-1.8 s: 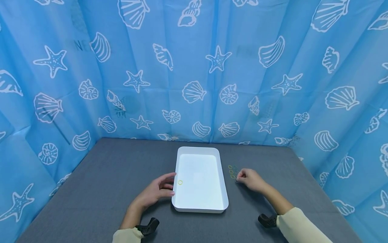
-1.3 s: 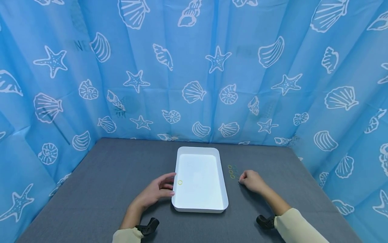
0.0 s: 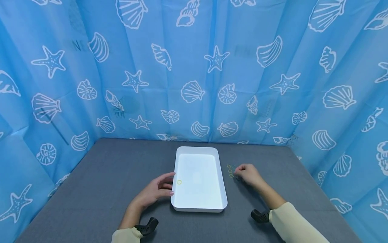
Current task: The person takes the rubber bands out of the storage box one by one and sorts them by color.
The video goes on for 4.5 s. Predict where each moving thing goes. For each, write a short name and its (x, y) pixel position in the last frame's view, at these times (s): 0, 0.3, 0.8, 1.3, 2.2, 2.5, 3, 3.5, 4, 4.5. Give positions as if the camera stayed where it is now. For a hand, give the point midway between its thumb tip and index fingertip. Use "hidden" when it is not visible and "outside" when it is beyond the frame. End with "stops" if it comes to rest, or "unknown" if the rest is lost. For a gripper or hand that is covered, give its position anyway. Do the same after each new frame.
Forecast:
right hand: (239, 173) (234, 164) (218, 159) (203, 166) (186, 176) (183, 179) stops

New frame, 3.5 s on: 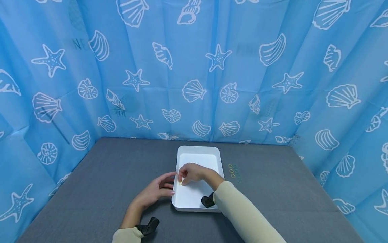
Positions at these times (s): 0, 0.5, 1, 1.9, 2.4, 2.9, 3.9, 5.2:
yellow rubber band: (181, 182) (182, 182) (183, 182) (193, 174) (203, 166) (215, 166) (233, 180) (235, 181)
right hand: (185, 183) (185, 182) (186, 180) (195, 172) (206, 164) (220, 164) (237, 178) (239, 179)

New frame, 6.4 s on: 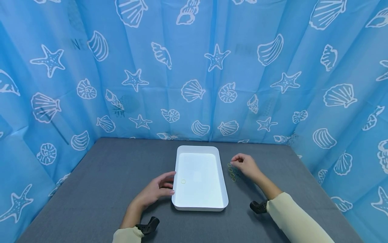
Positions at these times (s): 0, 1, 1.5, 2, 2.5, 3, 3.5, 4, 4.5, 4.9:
right hand: (235, 163) (219, 157) (211, 159) (204, 164) (194, 170) (189, 173) (187, 178) (187, 181) stops

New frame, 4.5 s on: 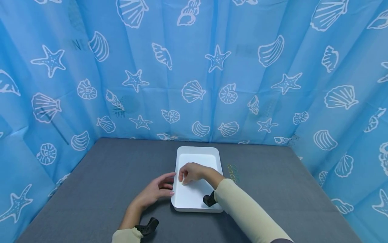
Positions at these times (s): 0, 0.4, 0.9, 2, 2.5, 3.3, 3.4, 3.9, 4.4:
yellow rubber band: (182, 182) (183, 183) (184, 182) (199, 173) (213, 175) (230, 181) (231, 182) (234, 185) (235, 186)
right hand: (186, 183) (186, 183) (188, 181) (203, 172) (218, 174) (233, 180) (235, 181) (238, 184) (238, 185)

